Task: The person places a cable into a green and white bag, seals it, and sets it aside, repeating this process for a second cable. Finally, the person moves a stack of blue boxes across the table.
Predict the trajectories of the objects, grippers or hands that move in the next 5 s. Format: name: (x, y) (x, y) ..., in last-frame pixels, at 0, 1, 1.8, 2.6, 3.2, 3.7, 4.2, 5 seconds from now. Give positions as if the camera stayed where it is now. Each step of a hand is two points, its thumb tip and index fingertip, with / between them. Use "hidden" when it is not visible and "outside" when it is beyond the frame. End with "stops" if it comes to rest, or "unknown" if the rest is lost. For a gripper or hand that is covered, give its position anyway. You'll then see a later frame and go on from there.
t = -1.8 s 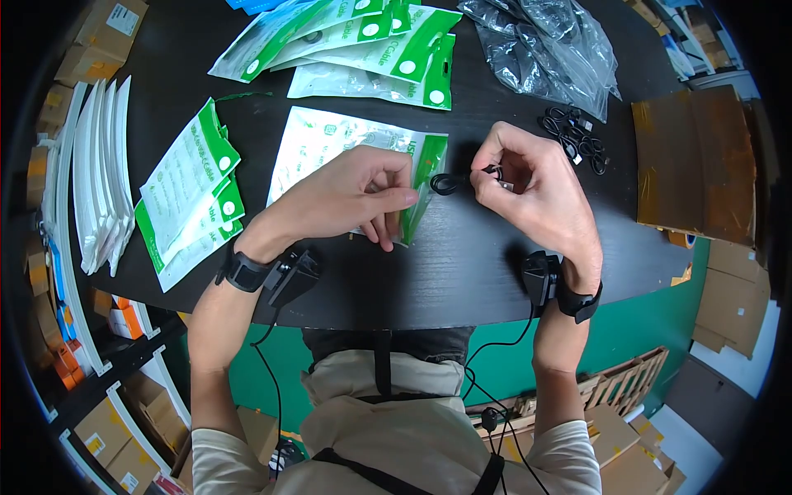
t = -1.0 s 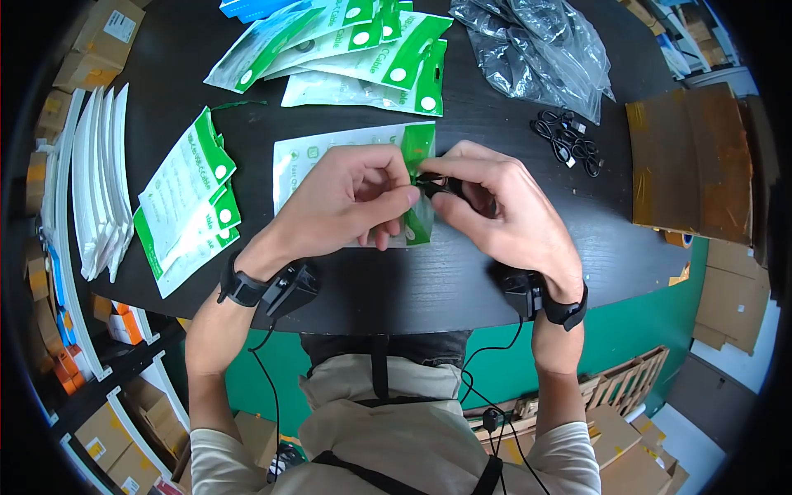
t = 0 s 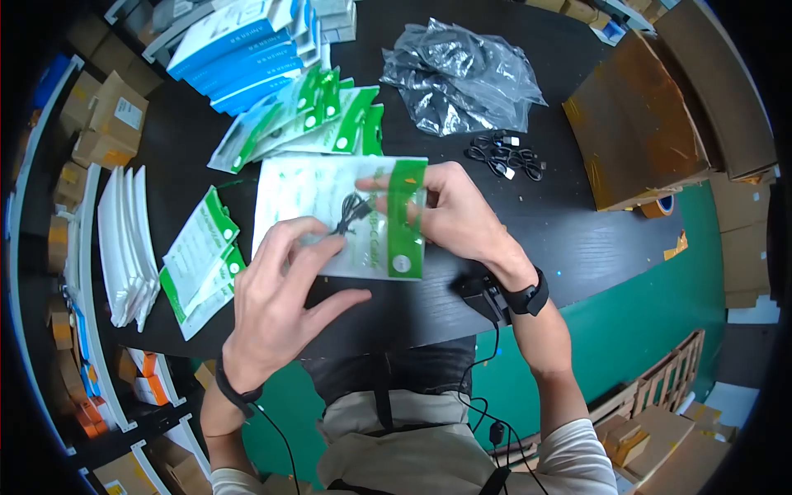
green and white bag: (340, 217) (247, 77) (246, 139) stops
green and white bag: (199, 247) (199, 247) (194, 257) (287, 249) (290, 242) (290, 243) (288, 244) (298, 244)
coiled black cable: (485, 151) (487, 150) (428, 172) (354, 199) (362, 221) (367, 219) (369, 217) (380, 215)
left hand: (357, 294)/(347, 245) (195, 124)/(210, 92) (226, 198)/(210, 218) (342, 219)/(337, 237) (341, 215)/(333, 235) (341, 219)/(333, 233) (338, 226)/(328, 237) (343, 221)/(332, 236)
right hand: (386, 212)/(370, 194) (492, 155)/(497, 141) (427, 175)/(430, 166) (362, 206)/(356, 192) (369, 228)/(359, 217) (372, 224)/(363, 215) (373, 221)/(366, 212) (381, 217)/(377, 209)

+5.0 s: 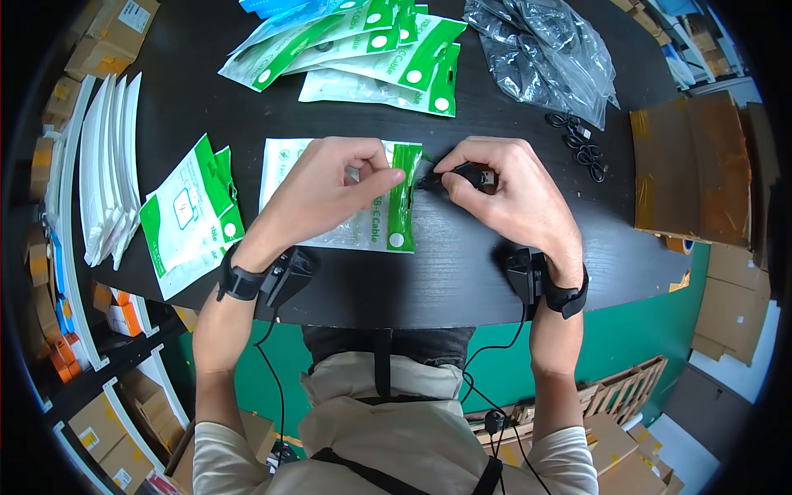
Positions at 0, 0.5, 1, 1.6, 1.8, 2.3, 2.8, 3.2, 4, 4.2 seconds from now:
green and white bag: (339, 194) (337, 196) (326, 194) (325, 195) (324, 195) (359, 209) (363, 202) (376, 212) (392, 146) (384, 140)
coiled black cable: (455, 179) (446, 178) (435, 183) (425, 182) (423, 181) (429, 183) (423, 180) (396, 164) (336, 130) (322, 120)
left hand: (401, 174)/(378, 188) (409, 203)/(371, 201) (406, 203)/(380, 203) (390, 198)/(351, 200) (382, 196)/(352, 201) (405, 193)/(381, 202) (403, 181)/(376, 197) (416, 202)/(388, 215) (395, 264)/(414, 219) (343, 183)/(430, 126)
right hand: (452, 181)/(446, 168) (442, 183)/(438, 166) (419, 188)/(424, 172) (419, 188)/(427, 175) (419, 187)/(429, 173) (417, 188)/(422, 177) (418, 190)/(411, 166) (420, 190)/(421, 171) (461, 182)/(426, 186) (490, 179)/(456, 186)

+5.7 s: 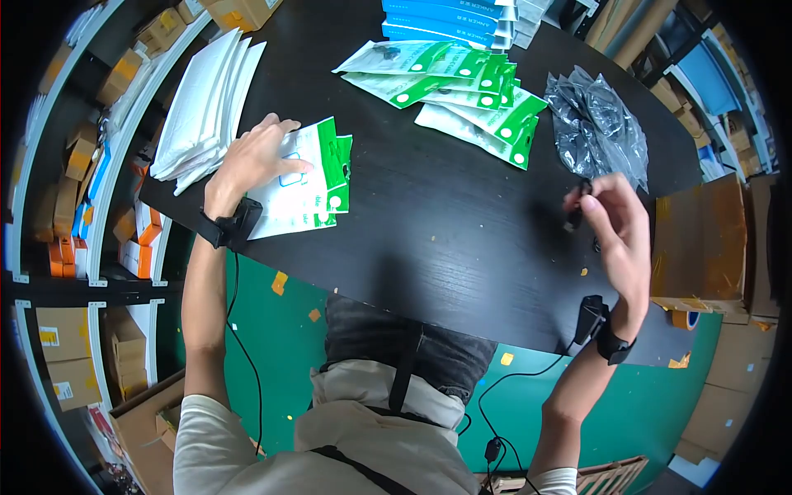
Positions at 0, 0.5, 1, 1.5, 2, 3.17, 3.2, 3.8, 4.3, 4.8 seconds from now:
green and white bag with blue charger picture: (290, 173) (383, 189) (433, 192) (443, 197) (461, 240) (449, 210) stops
coiled black cable: (578, 205) (548, 170) (523, 187) (508, 202) (510, 202) (514, 206) stops
left hand: (313, 169)/(293, 126) (375, 151)/(358, 145) (460, 167)/(461, 157) (464, 169)/(458, 158) (490, 235)/(473, 217) (486, 225)/(464, 196) (485, 225)/(463, 196) (481, 223)/(457, 200) (480, 221)/(456, 201) (475, 215)/(458, 199)
right hand: (590, 195)/(591, 196) (549, 173)/(544, 169) (526, 193)/(520, 185) (507, 208)/(501, 201) (508, 210)/(499, 201) stops

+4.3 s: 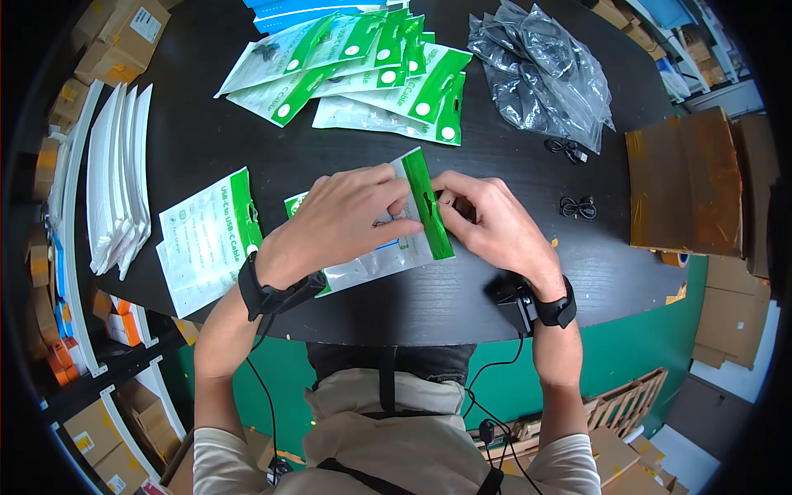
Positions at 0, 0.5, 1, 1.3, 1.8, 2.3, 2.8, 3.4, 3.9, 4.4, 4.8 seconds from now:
coiled black cable: (457, 204) (457, 203) (444, 202) stops
left hand: (412, 230)/(378, 214) (405, 222)/(381, 209) (425, 230)/(386, 216) (428, 232)/(390, 214) (429, 239)/(392, 219) (426, 240)/(392, 216) stops
right hand: (445, 211)/(436, 196) (443, 214)/(431, 197) (433, 211)/(426, 195) (432, 215)/(427, 199) (429, 221)/(427, 194) stops

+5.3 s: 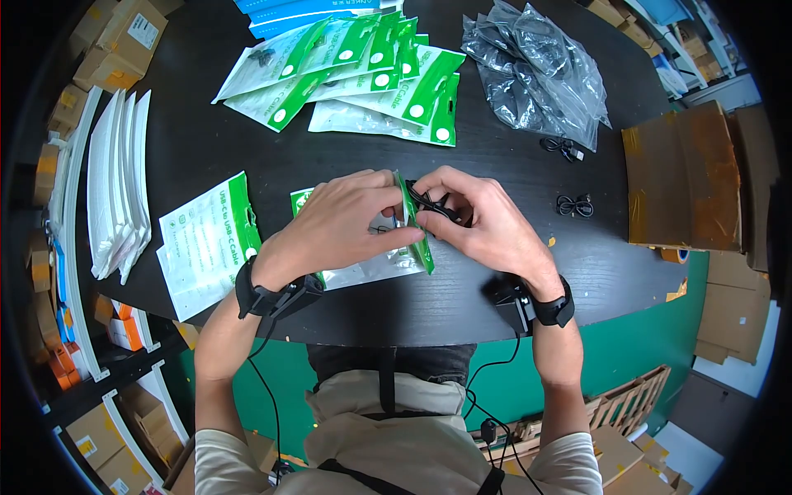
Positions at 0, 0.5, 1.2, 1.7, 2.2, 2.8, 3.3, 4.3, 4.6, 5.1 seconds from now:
green and white bag with blue charger picture: (363, 231) (363, 231) (352, 213) (366, 234) (362, 231) (360, 240) (366, 240) (369, 235) (383, 222) (400, 215)
coiled black cable: (438, 206) (438, 207) (444, 203) (450, 185) (440, 203) (446, 214) (446, 216) (439, 219) (433, 236) hidden
left hand: (417, 240)/(391, 217) (416, 243)/(387, 215) (407, 226)/(387, 228) (414, 215)/(396, 233) (412, 202)/(396, 220) (420, 216)/(402, 233) (421, 219)/(402, 235) (417, 217)/(394, 231) (423, 219)/(398, 237) (417, 273)/(383, 293)

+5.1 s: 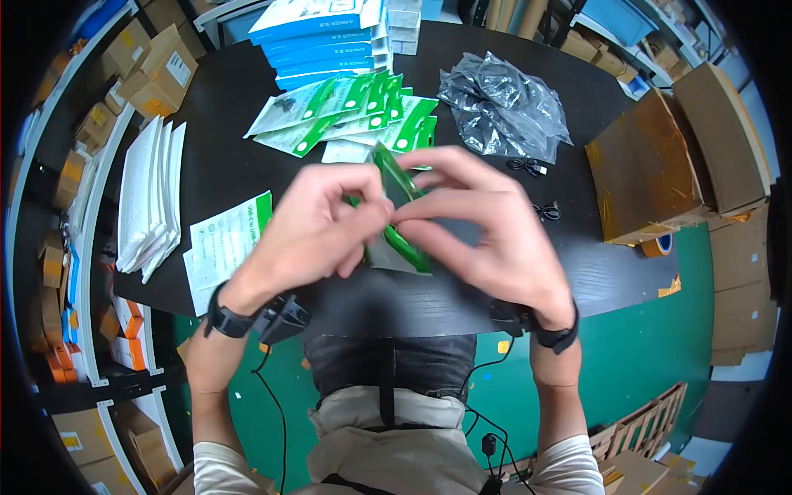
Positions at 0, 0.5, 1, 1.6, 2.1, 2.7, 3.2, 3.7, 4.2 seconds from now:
green and white bag with blue charger picture: (391, 217) (242, 58) (292, 118) stops
green and white bag: (231, 241) (231, 241) (231, 241) (239, 243) (246, 221) (352, 202) (359, 206) (367, 205) (375, 207)
coiled black cable: (547, 212) (546, 212) (545, 209) (414, 194) (414, 199) (426, 195) (431, 202) (418, 209) hidden
left hand: (392, 210)/(371, 228) (219, 41)/(213, 59) (297, 97)/(280, 97) (271, 224)/(244, 234) (270, 215)/(259, 218) (395, 190)/(388, 201) (409, 202)/(401, 213) (404, 193)/(397, 208) (412, 205)/(402, 218)
right hand: (422, 227)/(414, 211) (552, 221)/(552, 196) (548, 219)/(553, 212) (416, 210)/(418, 195) (420, 212)/(422, 197) (430, 201)/(434, 194) (421, 206)/(429, 196) (419, 215)/(415, 200) (417, 217)/(414, 211)

